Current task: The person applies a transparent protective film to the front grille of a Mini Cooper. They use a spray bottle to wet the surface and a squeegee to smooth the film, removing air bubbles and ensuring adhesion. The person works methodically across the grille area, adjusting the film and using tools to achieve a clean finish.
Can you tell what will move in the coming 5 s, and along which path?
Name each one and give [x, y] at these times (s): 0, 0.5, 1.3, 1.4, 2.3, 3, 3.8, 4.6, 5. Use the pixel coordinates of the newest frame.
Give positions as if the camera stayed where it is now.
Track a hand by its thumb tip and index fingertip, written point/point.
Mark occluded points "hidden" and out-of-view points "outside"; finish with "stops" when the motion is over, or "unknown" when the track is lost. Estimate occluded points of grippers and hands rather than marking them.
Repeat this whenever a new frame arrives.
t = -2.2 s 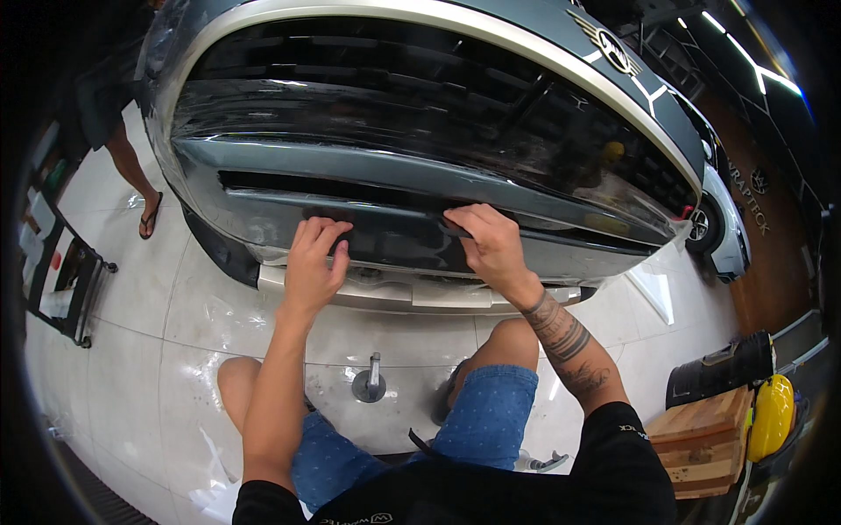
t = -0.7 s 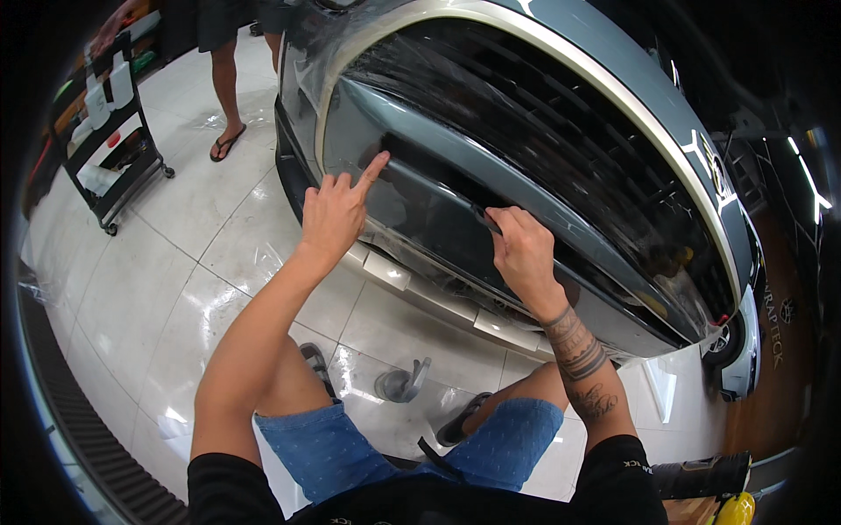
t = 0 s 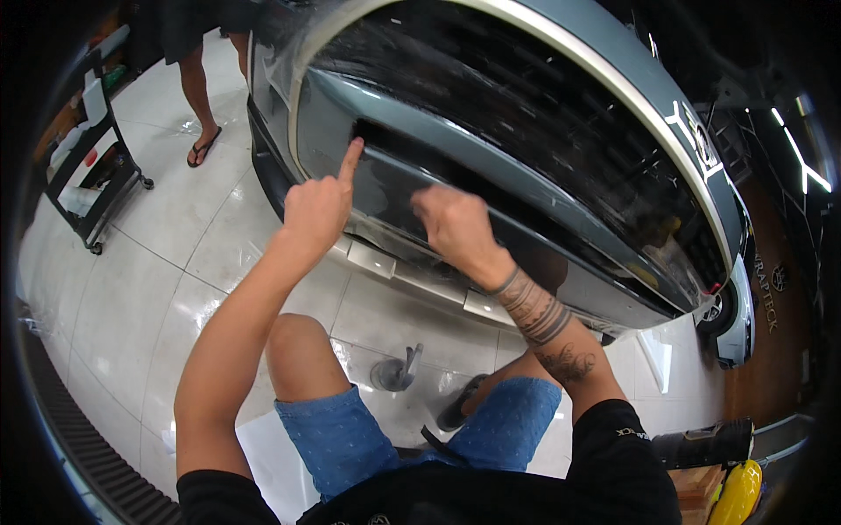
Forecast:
small black squeegee: [487, 224] [488, 228] [506, 223] [466, 203] hidden [287, 188] [407, 220] [409, 165] [381, 166]
left hand: [333, 204]/[352, 137] [343, 201]/[354, 138] [337, 201]/[360, 139] [332, 203]/[360, 139] [317, 176]/[325, 152] [300, 193]/[305, 189] [357, 197]/[384, 158] [362, 191]/[381, 152] [353, 191]/[374, 155]
right hand: [432, 219]/[422, 207] [503, 240]/[485, 216] [504, 252]/[480, 237] [471, 236]/[451, 217] [355, 196]/[357, 183] [313, 192]/[306, 175] [416, 231]/[404, 205] [419, 174]/[413, 164] [408, 184]/[410, 180]

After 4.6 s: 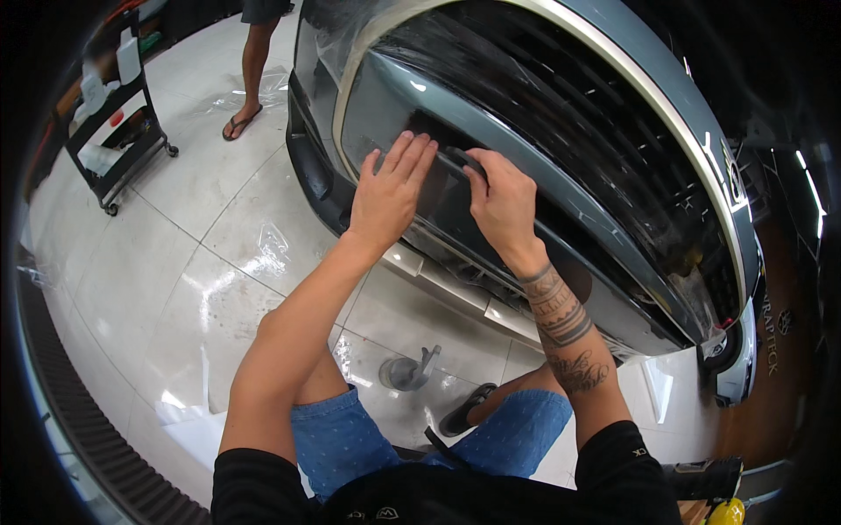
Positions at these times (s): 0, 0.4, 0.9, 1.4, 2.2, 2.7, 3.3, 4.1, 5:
small black squeegee: [461, 160] [433, 158] [613, 279] [459, 181] [417, 141] [531, 212] [561, 246] hidden [512, 314]
left hand: [406, 180]/[432, 144] [396, 179]/[424, 146] [395, 184]/[430, 141] [392, 184]/[426, 133] [407, 145]/[344, 119] [394, 131]/[332, 112] [397, 126]/[333, 108] [377, 123]/[313, 105] [514, 350]/[526, 291]
right hand: [470, 171]/[466, 160] [457, 180]/[460, 176] [611, 285]/[613, 273] [468, 198]/[459, 176] [422, 154]/[424, 148] [529, 235]/[529, 225] [569, 258]/[568, 245] [471, 256]/[478, 248] [486, 331]/[511, 305]

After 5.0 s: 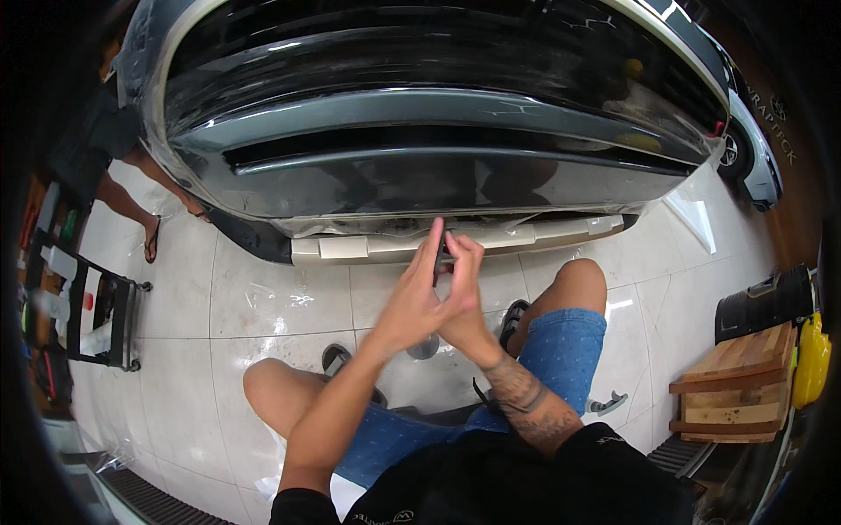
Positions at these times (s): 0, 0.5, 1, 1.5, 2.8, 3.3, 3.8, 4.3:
small black squeegee: [444, 249] [299, 221] [346, 200] [293, 215] [445, 260] [462, 255] [480, 249] [396, 254]
left hand: [460, 288]/[437, 222] [330, 205]/[324, 208] [370, 180]/[360, 182] [288, 224]/[282, 200] [415, 261]/[430, 231] [385, 238]/[402, 200] [476, 299]/[480, 262] [323, 245]/[326, 234]
right hand: [430, 281]/[436, 243] [572, 231]/[563, 231] [561, 233]/[553, 236] [563, 237]/[556, 240] [563, 235]/[552, 234] [560, 243]/[552, 244] [469, 258]/[466, 232] [404, 256]/[393, 234]

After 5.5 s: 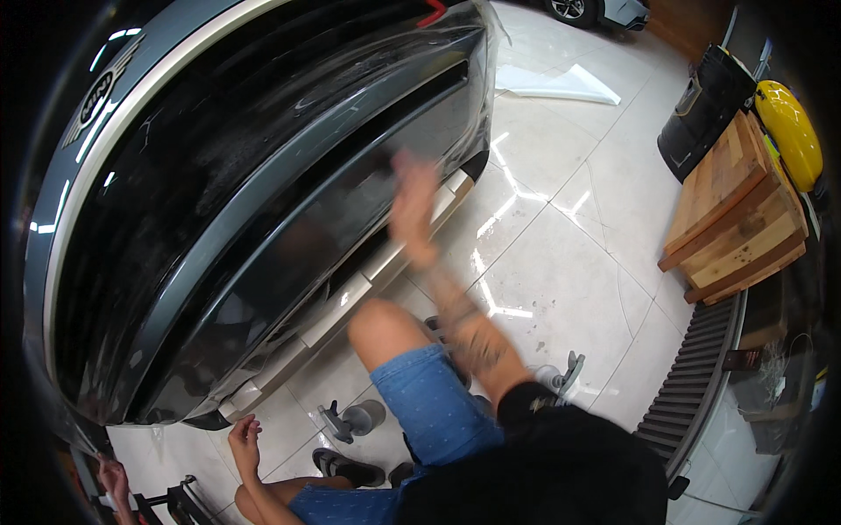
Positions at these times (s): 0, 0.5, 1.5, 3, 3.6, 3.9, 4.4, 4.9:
small black squeegee: [397, 165] [403, 186] [389, 199] outside [229, 407] [268, 393] [298, 395] [292, 384]
transparent protective film sheet: [263, 217] [263, 217] [263, 217] [263, 217] [263, 217] [241, 247] [204, 303] [145, 391]
left hand: [257, 422]/[256, 416] [265, 425]/[265, 419] [268, 426]/[271, 422] outside [145, 417]/[131, 407] [109, 413]/[103, 414] [73, 402]/[72, 403] [92, 416]/[88, 415]
right hand: [405, 182]/[400, 159] [424, 196]/[414, 180] [392, 204]/[389, 193] [288, 480]/[269, 472] [231, 411]/[214, 399] [267, 394]/[253, 383] [296, 396]/[281, 387] [300, 389]/[280, 390]

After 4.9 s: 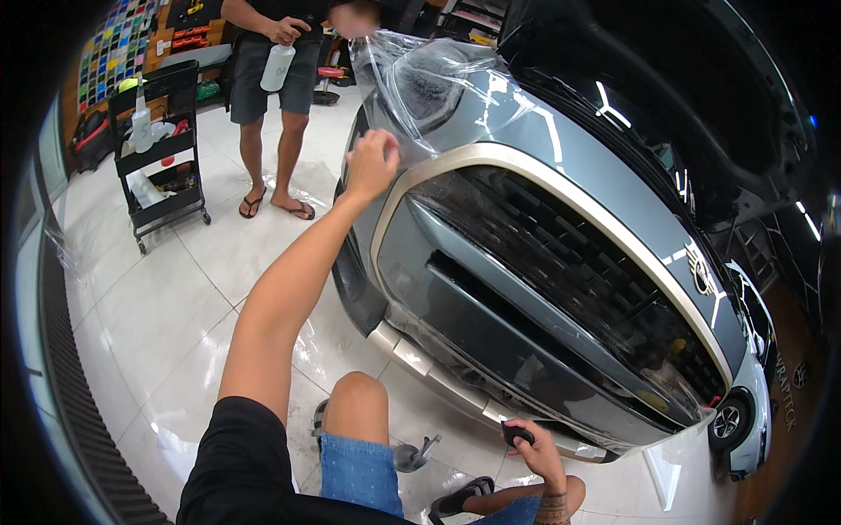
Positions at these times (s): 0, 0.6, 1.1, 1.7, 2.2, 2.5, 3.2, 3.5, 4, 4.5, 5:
small black squeegee: [519, 436] [522, 445] [519, 430] [690, 375] [691, 368] [689, 372] [682, 366] [677, 387] [651, 412] stops
transparent protective film sheet: [513, 312] [513, 312] [513, 312] [513, 312] [597, 365] [605, 374] [594, 371] [570, 334] [564, 332] [536, 321] [557, 328]
left hand: [393, 153]/[393, 144] [399, 186]/[411, 173] [465, 217]/[499, 206] [600, 327]/[625, 311] [608, 332]/[611, 322] [621, 348]/[621, 341] [624, 352]/[630, 348] [639, 368]/[642, 363] [634, 363]/[636, 360] [640, 363]/[641, 358] [641, 369]/[642, 361]
right hand: [515, 441]/[506, 425] [514, 447]/[508, 433] [515, 435]/[508, 413] [658, 372]/[671, 357] [648, 360]/[653, 350] [652, 368]/[653, 363] [658, 369]/[656, 366] [665, 387]/[670, 365] [639, 416]/[644, 399] stops

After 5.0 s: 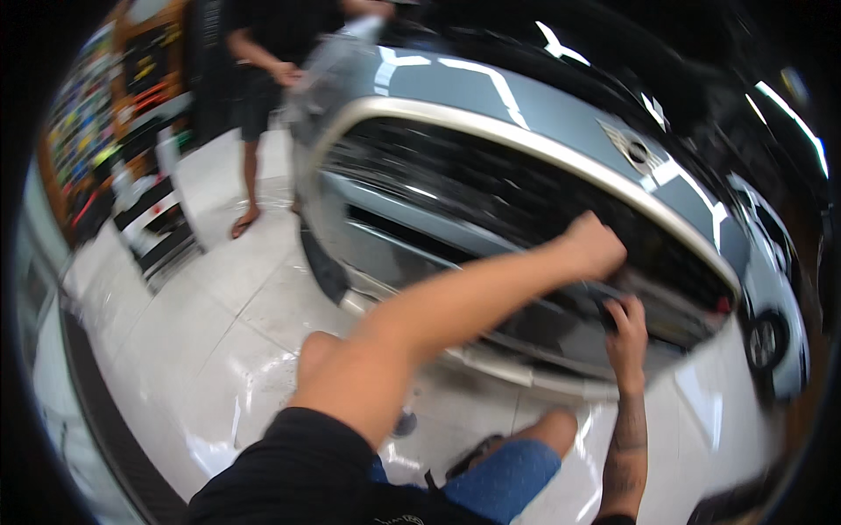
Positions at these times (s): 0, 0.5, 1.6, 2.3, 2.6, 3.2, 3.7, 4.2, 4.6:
small black squeegee: [611, 316] [605, 304] [596, 303] [578, 334] [379, 353] [327, 370] stops
transparent protective film sheet: [480, 247] [550, 284] [577, 311] [577, 311] [577, 311] [577, 311] [539, 282] [550, 287] [529, 271]
left hand: [597, 272]/[597, 263] [576, 256]/[585, 252] [547, 253]/[558, 239] [557, 342]/[563, 299] [361, 363]/[383, 320] [366, 325]/[379, 288] [534, 239]/[557, 222] [546, 237]/[539, 232] [536, 241]/[532, 239]
right hand: [614, 322]/[610, 303] [592, 317]/[587, 293] [584, 304]/[588, 294] [555, 346]/[566, 328] [509, 467]/[517, 458] [514, 460]/[514, 454] outside [448, 401]/[457, 383] [378, 417]/[405, 376]

